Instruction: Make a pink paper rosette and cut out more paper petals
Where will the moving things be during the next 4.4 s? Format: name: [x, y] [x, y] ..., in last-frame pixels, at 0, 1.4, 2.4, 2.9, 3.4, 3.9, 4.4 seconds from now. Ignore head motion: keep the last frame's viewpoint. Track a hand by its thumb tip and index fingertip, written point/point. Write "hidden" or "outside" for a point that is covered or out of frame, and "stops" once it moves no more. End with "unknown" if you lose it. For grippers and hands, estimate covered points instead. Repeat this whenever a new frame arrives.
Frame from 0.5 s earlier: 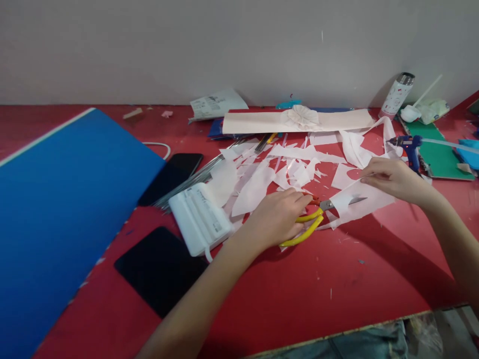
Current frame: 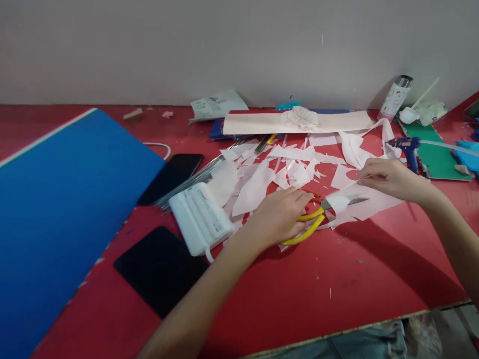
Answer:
pale pink paper sheet: [361, 200] [356, 193] [357, 189] [357, 189] [357, 188] [354, 189] [351, 188]
right hand: [358, 182]/[358, 187] [355, 176]/[353, 181] [359, 168]/[357, 174] stops

